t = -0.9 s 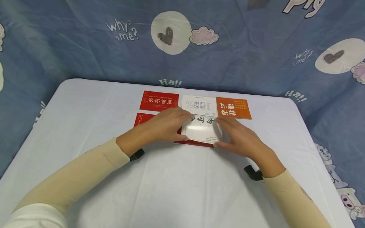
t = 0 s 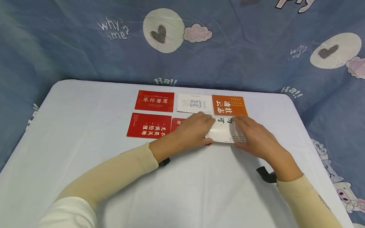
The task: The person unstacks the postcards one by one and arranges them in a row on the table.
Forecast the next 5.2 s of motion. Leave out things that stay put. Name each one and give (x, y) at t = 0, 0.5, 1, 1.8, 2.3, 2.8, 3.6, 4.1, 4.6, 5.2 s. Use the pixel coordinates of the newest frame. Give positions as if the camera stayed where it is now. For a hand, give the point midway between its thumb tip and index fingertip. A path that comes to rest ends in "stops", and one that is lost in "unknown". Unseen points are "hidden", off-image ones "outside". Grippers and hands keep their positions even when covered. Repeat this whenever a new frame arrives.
white postcard with green characters: (225, 129) (236, 128) (236, 127) stops
red postcard with two lines of white characters: (178, 125) (178, 125) (178, 125) (178, 125) (178, 125) (178, 125) (190, 131) stops
left hand: (207, 131) (217, 130) (218, 131) (218, 132) (196, 129) (175, 131) (176, 132) stops
right hand: (229, 131) (237, 132) (239, 130) (237, 129) (223, 129) (203, 133) (201, 134) (202, 133) stops

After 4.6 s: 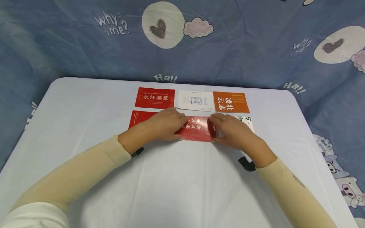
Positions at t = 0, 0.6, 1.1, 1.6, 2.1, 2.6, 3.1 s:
red postcard with two lines of white characters: (194, 128) (194, 128) (196, 126) (181, 133) (144, 152) (137, 155) (136, 154)
left hand: (179, 130) (179, 130) (180, 126) (161, 132) (132, 150) (127, 154) (126, 153)
right hand: (205, 130) (206, 130) (208, 128) (192, 137) (164, 151) (156, 156) (155, 156)

